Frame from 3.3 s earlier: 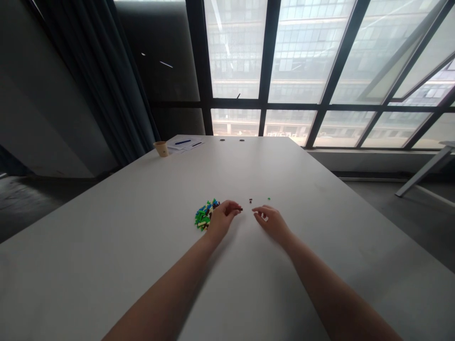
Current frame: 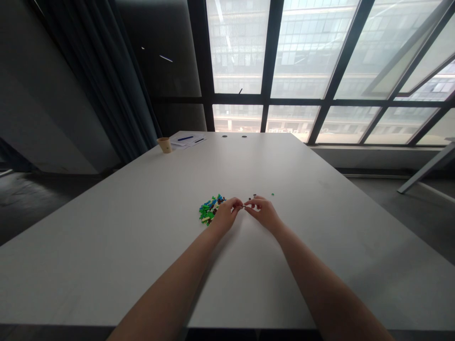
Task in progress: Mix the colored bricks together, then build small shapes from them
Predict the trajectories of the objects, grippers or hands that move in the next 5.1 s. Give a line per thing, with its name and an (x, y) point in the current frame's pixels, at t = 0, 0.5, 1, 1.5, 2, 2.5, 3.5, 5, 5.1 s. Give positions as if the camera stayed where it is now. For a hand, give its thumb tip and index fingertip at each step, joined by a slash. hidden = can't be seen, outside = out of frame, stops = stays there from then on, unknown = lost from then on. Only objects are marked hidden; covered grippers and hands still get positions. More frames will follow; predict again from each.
reddish brown brick: (243, 205) (243, 205) (256, 200) (253, 201) stops
left hand: (240, 207)/(244, 208) (240, 207)/(243, 208) (232, 204)/(234, 203) (233, 204)/(234, 205) (232, 204)/(234, 205) (233, 205)/(235, 206) (233, 205)/(234, 206) (223, 209)/(225, 209) (223, 207)/(227, 207)
right hand: (246, 208)/(244, 206) (246, 208)/(243, 208) (258, 200)/(257, 202) (255, 201)/(253, 202) (257, 203)/(252, 201) (251, 201)/(250, 196) (255, 206)/(252, 205) (256, 205)/(253, 200) (258, 204)/(254, 200)

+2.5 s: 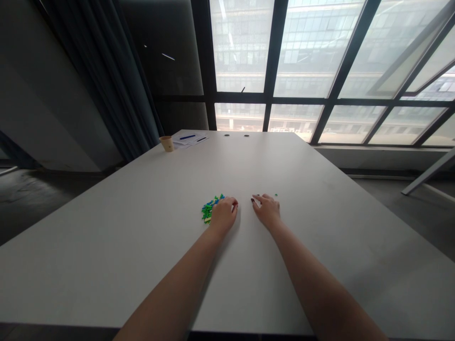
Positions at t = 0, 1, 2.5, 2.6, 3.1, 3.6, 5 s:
tiny brown brick: hidden hidden hidden hidden (244, 204) (246, 204) (262, 201)
left hand: (236, 205)/(238, 206) (237, 205)/(237, 206) (225, 209)/(228, 209) (226, 207)/(229, 206) (245, 205)/(241, 197) (246, 204)/(240, 198) (233, 205)/(235, 204)
right hand: (254, 202)/(253, 197) (259, 206)/(255, 205) (259, 205)/(256, 201) (261, 204)/(257, 200) (248, 206)/(245, 202) (247, 206)/(245, 205) (265, 202)/(261, 201)

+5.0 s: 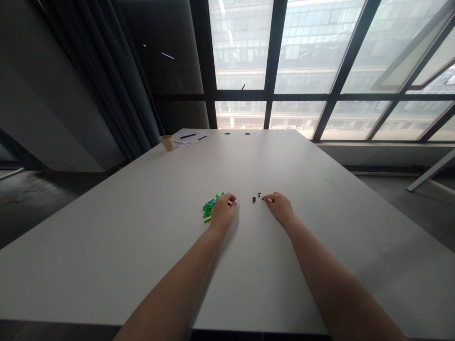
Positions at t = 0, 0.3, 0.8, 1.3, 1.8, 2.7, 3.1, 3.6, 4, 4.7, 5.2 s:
small cream brick: hidden hidden hidden hidden hidden (248, 202) (252, 204) (263, 219) stops
small brown brick: hidden hidden hidden hidden hidden hidden hidden hidden (229, 219) (229, 216) (241, 208)
left hand: (234, 203)/(236, 202) (235, 203)/(237, 203) (236, 203)/(237, 203) (223, 207)/(227, 206) (227, 204)/(227, 205) (251, 204)/(248, 204) (248, 205)/(245, 204) (233, 207)/(236, 205) (225, 217)/(228, 217) (228, 217)/(227, 216) (241, 207)/(239, 209)
right hand: (267, 200)/(263, 198) (267, 200)/(263, 195) (267, 201)/(262, 198) (266, 201)/(262, 197) (270, 199)/(266, 195) (249, 205)/(247, 202) (254, 208)/(251, 206) (266, 220)/(263, 216) (268, 206)/(270, 211) (267, 205)/(268, 210) (262, 204)/(262, 208)

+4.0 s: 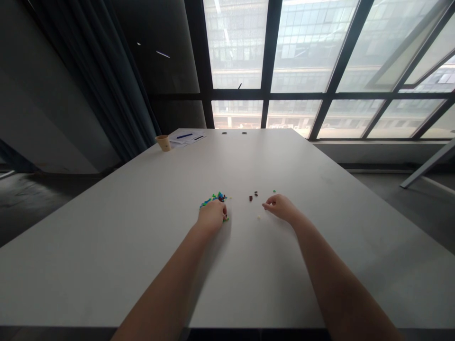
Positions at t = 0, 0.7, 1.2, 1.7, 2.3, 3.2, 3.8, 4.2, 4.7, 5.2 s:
small brown brick: (225, 218) (226, 216) (237, 207) (244, 203) (254, 200) (254, 199) stops
left hand: (222, 217)/(225, 216) (224, 217)/(224, 215) (237, 206)/(235, 208) (246, 206)/(240, 202) (240, 203)/(239, 199) (235, 197)/(234, 196) (236, 199)/(236, 198) (225, 202)/(226, 200) (227, 206)/(226, 202) (223, 208)/(225, 206)
right hand: (264, 205)/(266, 210) (264, 203)/(265, 208) (259, 203)/(259, 207) (247, 206)/(247, 207) (255, 202)/(254, 204) (258, 201)/(255, 201) (257, 202)/(254, 199) stops

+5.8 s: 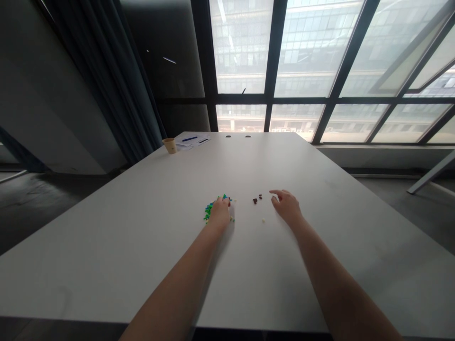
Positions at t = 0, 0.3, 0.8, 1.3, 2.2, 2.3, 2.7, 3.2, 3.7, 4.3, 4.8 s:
small pale pink brick: hidden (245, 203) (251, 209) (255, 215) (258, 204) (258, 203) (255, 200) (250, 196) (250, 196) (245, 193) (259, 213)
left hand: (225, 209)/(231, 207) (243, 206)/(241, 202) (252, 209)/(247, 202) (249, 216)/(255, 212) (256, 207)/(257, 205) (256, 207)/(257, 205) (258, 210)/(258, 209) (240, 205)/(243, 203) (238, 208)/(239, 203) (237, 203)/(239, 201) (259, 209)/(261, 211)
right hand: (275, 197)/(270, 192) (264, 203)/(258, 200) (253, 210)/(250, 208) (260, 217)/(259, 214) (261, 201)/(259, 207) (262, 200)/(257, 205) (258, 209)/(257, 212) (282, 207)/(281, 208) (259, 198)/(256, 197) (249, 193)/(248, 194) (261, 212)/(258, 212)

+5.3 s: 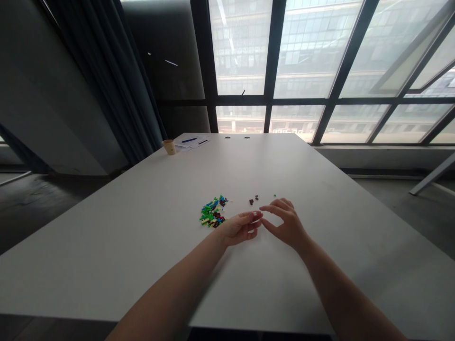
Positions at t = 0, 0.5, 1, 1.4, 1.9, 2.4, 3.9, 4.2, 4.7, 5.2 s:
small pale pink brick: (259, 214) (281, 218) (279, 220) (279, 222) hidden hidden hidden hidden hidden hidden
small light blue brick: hidden hidden hidden (235, 206) (255, 213) (257, 215) (260, 234) stops
tiny light green brick: hidden (230, 221) (230, 221) hidden hidden hidden hidden (229, 221) (244, 213) (255, 216)
left hand: (256, 214)/(259, 214) (229, 207)/(232, 204) (223, 211)/(226, 213) (232, 210)/(237, 208) (257, 214)/(253, 208) (258, 214)/(256, 211) (234, 207)/(236, 206) (227, 222)/(230, 220) (243, 214)/(245, 215) (255, 217)/(255, 208)
right hand: (264, 218)/(261, 211) (283, 218)/(281, 217) (281, 217)/(281, 216) (284, 204)/(283, 206) (260, 217)/(256, 212) (260, 217)/(257, 215) (264, 233)/(261, 233) (270, 212)/(269, 217) (268, 213)/(266, 215) (260, 219)/(255, 216)

